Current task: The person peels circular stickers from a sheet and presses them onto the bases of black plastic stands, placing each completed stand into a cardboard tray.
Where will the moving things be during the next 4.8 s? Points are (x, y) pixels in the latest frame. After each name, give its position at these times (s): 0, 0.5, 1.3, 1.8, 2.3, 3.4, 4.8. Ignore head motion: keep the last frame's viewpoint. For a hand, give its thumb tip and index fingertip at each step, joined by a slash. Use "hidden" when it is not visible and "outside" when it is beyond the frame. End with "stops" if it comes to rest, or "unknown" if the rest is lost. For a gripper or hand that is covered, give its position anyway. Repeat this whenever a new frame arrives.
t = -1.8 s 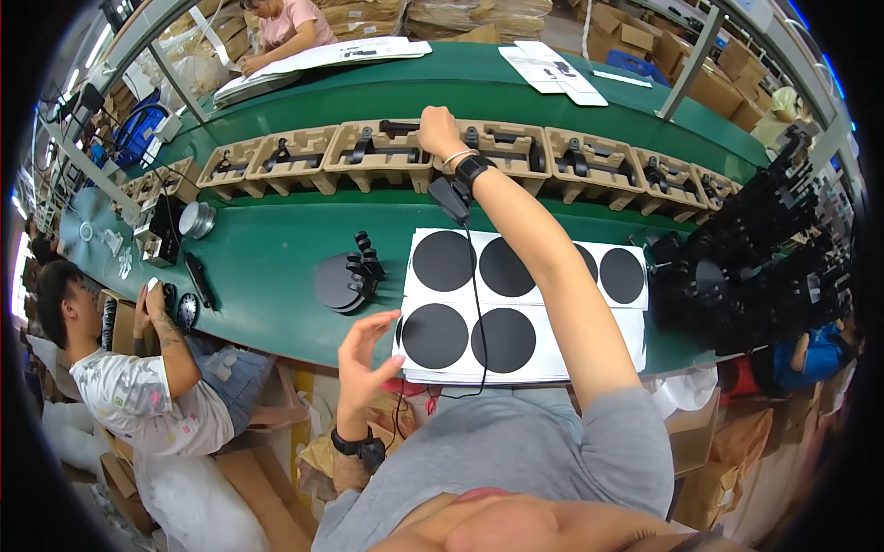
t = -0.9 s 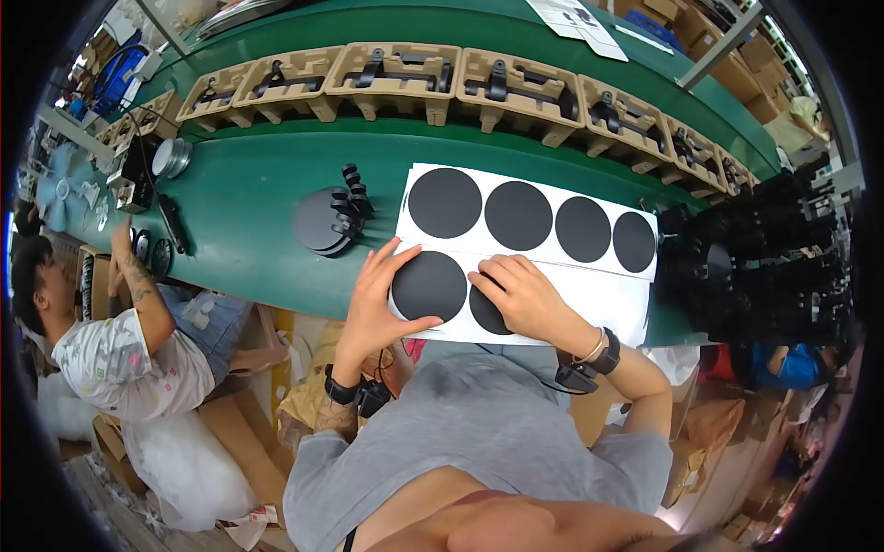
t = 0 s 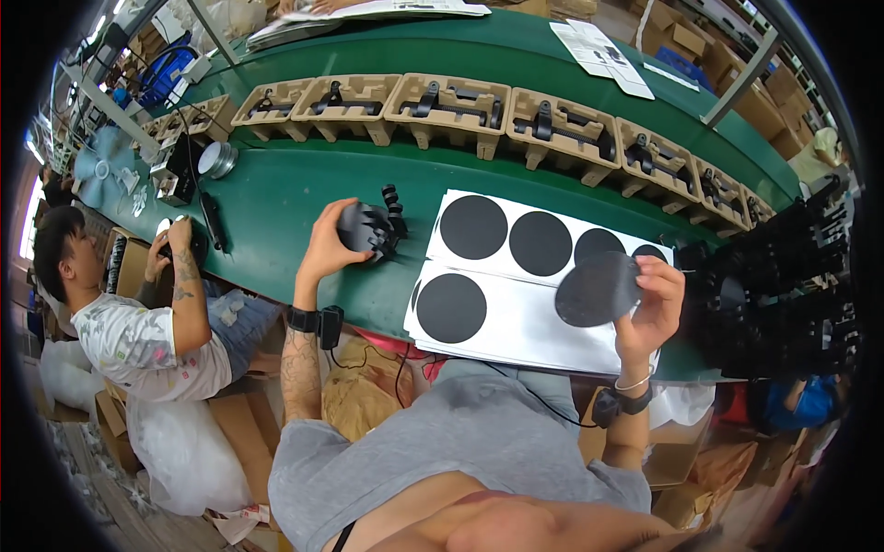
black plastic stand with round base: (359, 228) (426, 238) (449, 252) (429, 245) (404, 256) (382, 217) (374, 94)
black circular sticker: (598, 290) (466, 281) (461, 260) (432, 247) (400, 258) (374, 212) hidden
black circular sticker: (450, 308) (450, 308) (450, 308) (450, 308) (450, 308) (450, 308) (381, 288)
left hand: (368, 252)/(356, 196) (336, 230)/(427, 161) (375, 249)/(460, 170) (403, 268)/(448, 176) (351, 264)/(412, 186) (396, 264)/(375, 202) (389, 313)/(373, 278)
right hand: (614, 293)/(637, 281) (524, 292)/(537, 282) (512, 275)/(518, 269) (484, 256)/(496, 258) (470, 239)/(495, 247) (428, 224)/(406, 198) (387, 194)/(377, 178)

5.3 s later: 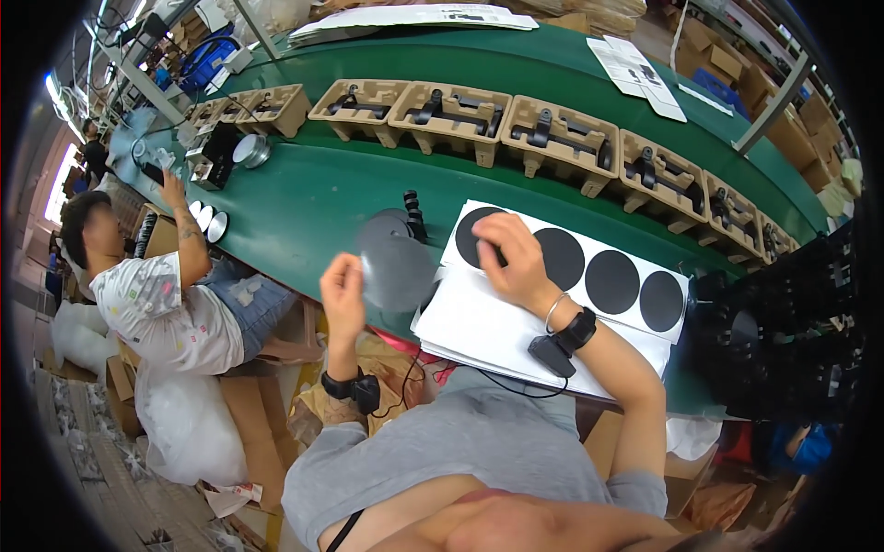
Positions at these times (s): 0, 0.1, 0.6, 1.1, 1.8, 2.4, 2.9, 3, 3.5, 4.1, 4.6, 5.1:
black plastic stand with round base: (383, 232) (383, 232) (367, 234) (337, 216) (359, 216) (342, 218) (320, 191) (311, 192) (324, 198) (412, 81) (399, 103) (357, 102)
black circular sticker: (398, 273) (374, 264) (414, 236) (416, 215) (403, 224) (395, 225) (340, 195) (337, 197) (359, 203) (411, 81) hidden hidden
left hand: (361, 263)/(366, 275) (337, 256)/(341, 266) (357, 238)/(346, 213) (318, 217)/(324, 175) (284, 221)/(360, 137) (375, 278)/(372, 164) (294, 192)/(316, 136) (302, 204)/(318, 143) (363, 241)/(334, 181) (445, 329)/(460, 286) (443, 331)/(455, 287) (403, 331)/(415, 293)
right hand: (482, 247)/(477, 236) (446, 287)/(442, 274) (456, 249)/(450, 242) (450, 223)/(457, 213) (443, 224)/(449, 218) (417, 212)/(437, 216) (378, 247)/(361, 216) (389, 230)/(361, 214) (413, 218)/(377, 203) (429, 65)/(443, 51) (396, 98)/(417, 93) (370, 191)/(380, 161)

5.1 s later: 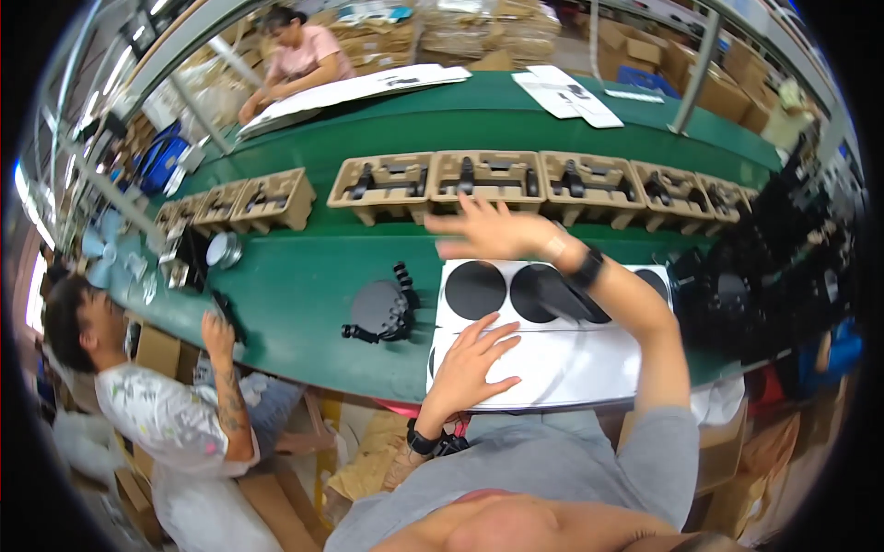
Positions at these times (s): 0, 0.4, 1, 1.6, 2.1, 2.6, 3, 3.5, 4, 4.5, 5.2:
black plastic stand with round base: (377, 305) (377, 305) (377, 305) (367, 293) (347, 289) (336, 297) (326, 307) (345, 364) (363, 358) (384, 363) (400, 345)
black circular sticker: hidden hidden (597, 367) (597, 367) (597, 367) (597, 367) (597, 367) (561, 384) (596, 374) (585, 367) (461, 334)
white sticker backing sheet: (536, 367) (541, 371) (761, 401) hidden hidden hidden hidden hidden hidden hidden hidden
left hand: (518, 379)/(521, 341) (480, 386)/(483, 352) (233, 305)/(224, 296) (321, 326)/(322, 306) (322, 312)/(323, 288) (330, 333)/(338, 271) (307, 332)/(311, 288) (320, 423)/(295, 340) (370, 389)/(349, 324) (350, 373)/(395, 288) unknown
right hand: (451, 259)/(441, 228) (542, 450)/(551, 393) (728, 420)/(735, 427) (673, 314)/(674, 306) (713, 266)/(712, 254) (729, 373)/(734, 364) (682, 391)/(688, 393) (561, 375)/(548, 357) (614, 372)/(621, 368) (623, 382)/(644, 379) (498, 344)/(512, 339)

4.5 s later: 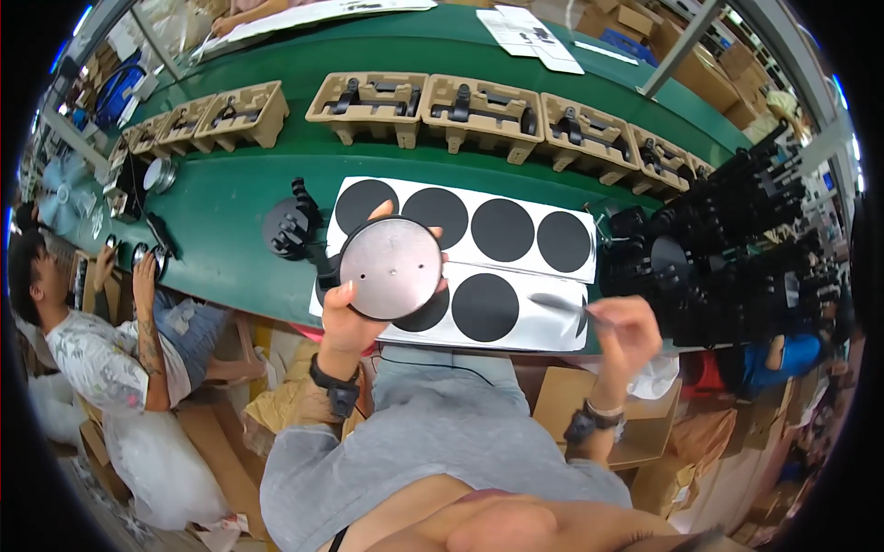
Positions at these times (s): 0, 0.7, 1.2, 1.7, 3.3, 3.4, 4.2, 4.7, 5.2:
black plastic stand with round base: (391, 268) (407, 250) (422, 234) (396, 231) (280, 94) (276, 97) (229, 100) stops
black circular sticker: (558, 304) (452, 254) (437, 253) (405, 241) hidden hidden hidden hidden hidden
black circular sticker: (485, 306) (485, 306) (485, 306) (485, 306) (485, 306) (485, 306) (485, 306) (446, 305) (598, 216)
right hand: (594, 321)/(614, 320) (492, 263)/(503, 262) (470, 255)/(485, 259) (447, 267)/(474, 241) (282, 91)/(289, 84) (279, 103)/(287, 94) (422, 260)/(407, 230) (448, 280)/(437, 273) (587, 232)/(591, 229)

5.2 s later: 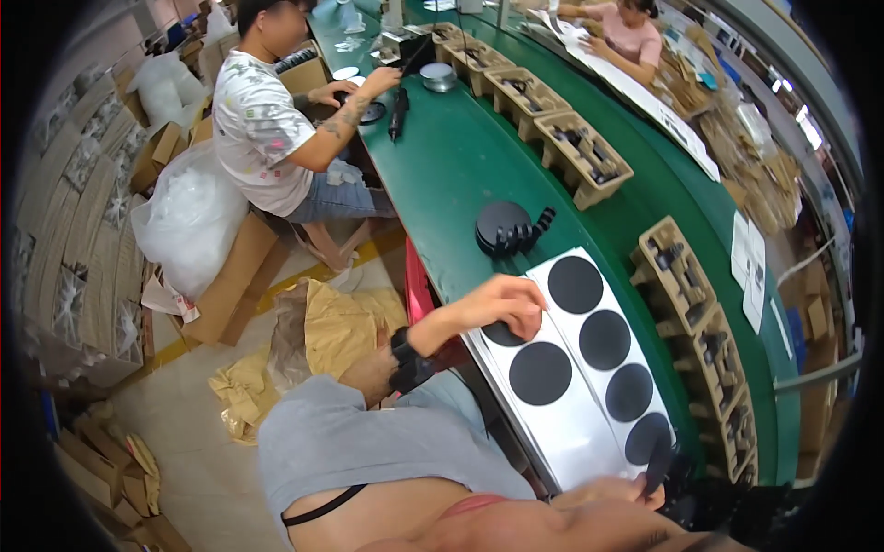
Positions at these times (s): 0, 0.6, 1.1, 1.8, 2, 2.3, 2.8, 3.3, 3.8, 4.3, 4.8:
black plastic stand with round base: (503, 225) (498, 222) (440, 201) (560, 335) (562, 329) (557, 325) (554, 292) (590, 168) (586, 128) (583, 128) (584, 139)
black circular sticker: (659, 466) (629, 486) (597, 440) (523, 368) (515, 370) (512, 366) (528, 341) (622, 209) hidden hidden hidden
left hand: (527, 295)/(536, 295) (474, 249)/(514, 213) (392, 210)/(469, 159) (526, 282)/(590, 289) (529, 294)/(589, 290) (533, 334)/(586, 287) (530, 306)/(579, 265) (527, 301)/(556, 305) (538, 285)/(589, 313) (565, 291)/(611, 320) (524, 282)/(568, 312)
right hand: (647, 474)/(650, 473) (654, 498)/(648, 504) (637, 436)/(645, 440) (577, 381)/(583, 386) (572, 377)/(578, 384) (566, 363)/(576, 372) (520, 361)/(535, 342) (613, 181)/(623, 160) (592, 116)/(604, 121) (572, 146)/(594, 146) (585, 289)/(581, 262)

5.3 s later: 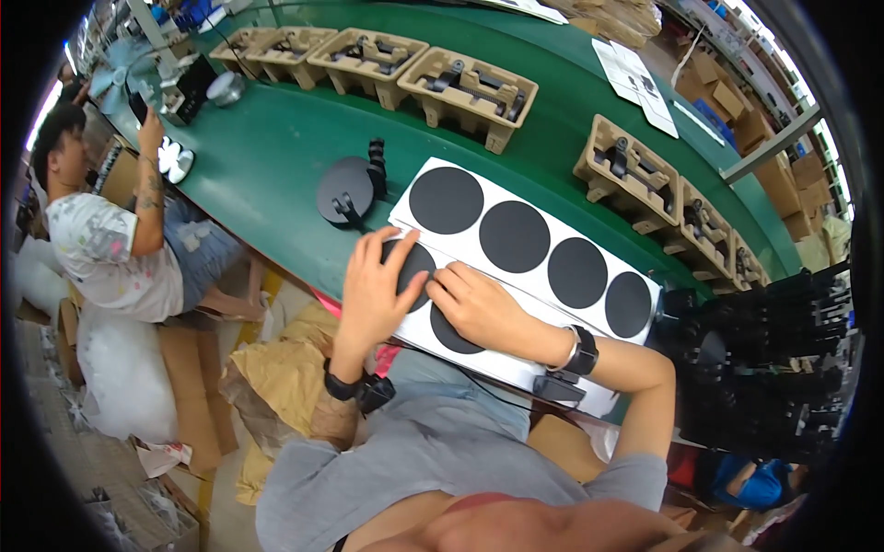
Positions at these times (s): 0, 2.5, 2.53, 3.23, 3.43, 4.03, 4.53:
black plastic stand with round base: (345, 189) (345, 189) (345, 189) (294, 177) (321, 213) (386, 245) (383, 243)
black circular sticker: (457, 323) (483, 242) (482, 240) (450, 264) (420, 233) (392, 255) (388, 252)
left hand: (420, 275)/(415, 233) (180, 322)/(113, 222) (249, 214)/(195, 145) (299, 188)/(293, 152) (258, 206)/(304, 163) (300, 266)/(365, 188) (306, 268)/(363, 188)
right hand: (448, 305)/(437, 287) (476, 189)/(491, 201) (481, 190)/(495, 201) (446, 241)/(449, 225) (442, 256)/(442, 253) (426, 253)/(425, 279) (415, 255)/(416, 278)

